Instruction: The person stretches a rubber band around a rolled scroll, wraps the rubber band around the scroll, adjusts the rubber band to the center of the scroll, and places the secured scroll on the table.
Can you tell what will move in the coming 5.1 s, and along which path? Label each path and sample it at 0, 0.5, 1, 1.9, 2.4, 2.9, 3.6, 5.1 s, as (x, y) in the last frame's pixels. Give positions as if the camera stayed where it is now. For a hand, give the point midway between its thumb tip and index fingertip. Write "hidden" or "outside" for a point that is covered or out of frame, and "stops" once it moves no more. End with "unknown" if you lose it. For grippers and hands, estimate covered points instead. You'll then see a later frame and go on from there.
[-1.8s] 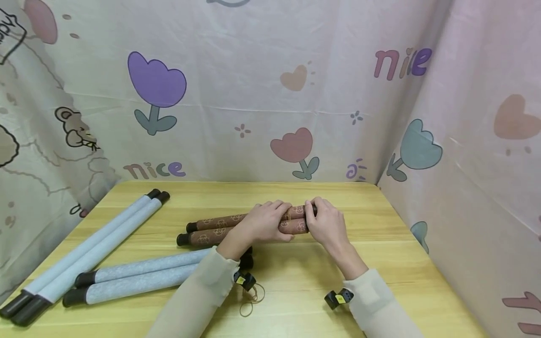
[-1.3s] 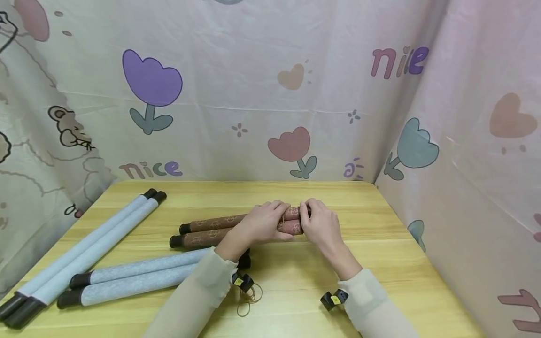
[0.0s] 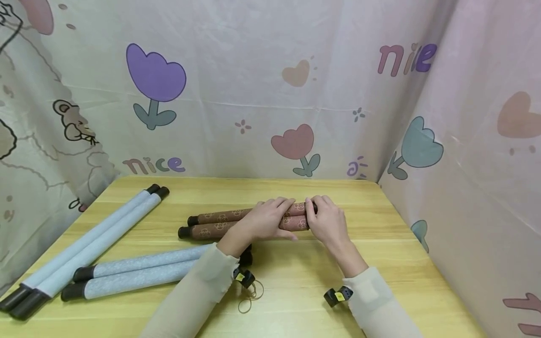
brown patterned scroll: (250, 222) (256, 220) (254, 220) (255, 220) (263, 218) stops
left hand: (290, 220) (281, 219) (284, 219) (286, 218) (285, 216) (286, 216) (281, 217) (278, 217)
right hand: (305, 203) (310, 201) (308, 202) (309, 201) (316, 199) stops

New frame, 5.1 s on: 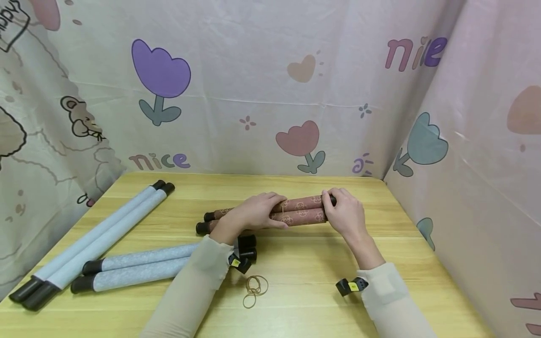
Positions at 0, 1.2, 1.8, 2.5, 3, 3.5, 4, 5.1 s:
tan rubber band: (282, 211) (279, 212) (278, 211) (277, 212) (276, 212) (275, 215) (273, 212) (271, 211)

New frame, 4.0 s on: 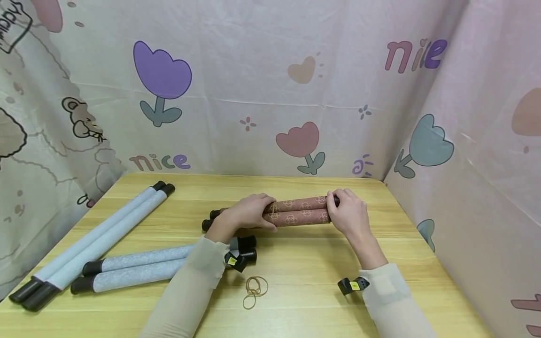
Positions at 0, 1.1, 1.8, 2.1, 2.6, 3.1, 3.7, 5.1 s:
brown patterned scroll: (271, 214) (273, 214) (276, 213) (276, 213) (277, 213) (277, 214) (277, 214) (269, 199)
tan rubber band: (273, 212) (271, 212) (270, 213) (269, 212) (269, 213) (270, 213) (270, 214) (268, 198)
left hand: (272, 217) (272, 215) (275, 217) (269, 218) (269, 214) (270, 214) (244, 222) (240, 205)
right hand: (327, 195) (328, 195) (331, 194) (331, 194) (332, 195) (331, 195) (328, 196) (305, 201)

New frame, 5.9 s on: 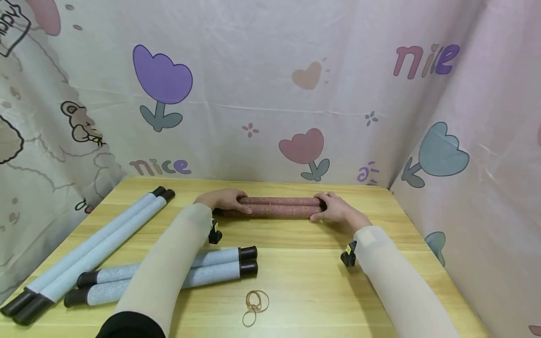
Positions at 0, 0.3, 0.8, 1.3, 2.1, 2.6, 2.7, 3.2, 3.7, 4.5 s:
tan rubber band: (260, 300) (260, 300) (260, 300) (260, 300) (260, 300) (260, 300) (260, 300) (258, 301) (262, 291) (278, 280)
small tan rubber band: (249, 318) (249, 318) (249, 318) (249, 318) (249, 318) (249, 318) (249, 318) (249, 318) (249, 318) (275, 301)
small tan rubber band: (254, 300) (254, 300) (254, 300) (254, 300) (254, 300) (254, 300) (254, 300) (254, 300) (264, 296) (283, 290)
left hand: (243, 207) (242, 211) (243, 205) (234, 209) (248, 244) (249, 265) (249, 265) (253, 281) (255, 295) (266, 288)
right hand: (308, 208) (308, 209) (309, 209) (309, 212) (272, 247) (258, 287) (255, 294) (253, 313) (260, 298) (276, 281)

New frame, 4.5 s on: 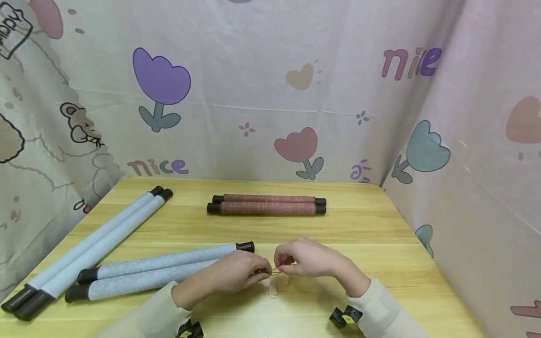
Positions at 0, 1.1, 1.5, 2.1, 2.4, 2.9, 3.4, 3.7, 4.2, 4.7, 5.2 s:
tan rubber band: (276, 272) (285, 249) (286, 242) (291, 247) (281, 252) (286, 250) (290, 241) (293, 238) (294, 239) (292, 223) (287, 235)
left hand: (264, 279) (273, 255) (268, 247) (273, 247) (279, 250) (279, 253) (270, 249) (268, 253) (264, 255) (261, 239) (270, 241)
right hand: (274, 272) (288, 253) (293, 241) (286, 241) (281, 243) (282, 242) (298, 237) (308, 227) (312, 224) (313, 215) (294, 225)

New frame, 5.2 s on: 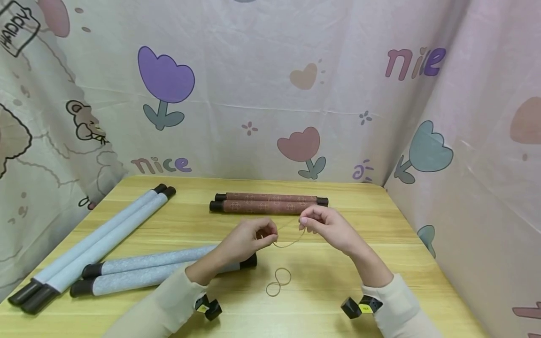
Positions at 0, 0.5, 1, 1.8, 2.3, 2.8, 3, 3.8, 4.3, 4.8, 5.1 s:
short light blue scroll: (166, 268) (166, 268) (166, 268) (166, 267) (167, 267) (175, 261) (184, 256) (217, 249) (228, 245) (225, 239) (223, 238)
tan rubber band: (289, 234) (305, 224) (302, 227) (305, 229) (302, 229) (306, 223) (306, 225) (306, 215) (292, 211) (295, 214) (300, 214)
left hand: (272, 240) (264, 240) (239, 247) (220, 261) (221, 260) (227, 253) (234, 250) (262, 243) (272, 242) (271, 228) (268, 227)
right hand: (296, 223) (301, 219) (301, 219) (300, 219) (299, 219) (304, 216) (305, 216) (306, 207) (292, 203) (296, 215) (302, 211)

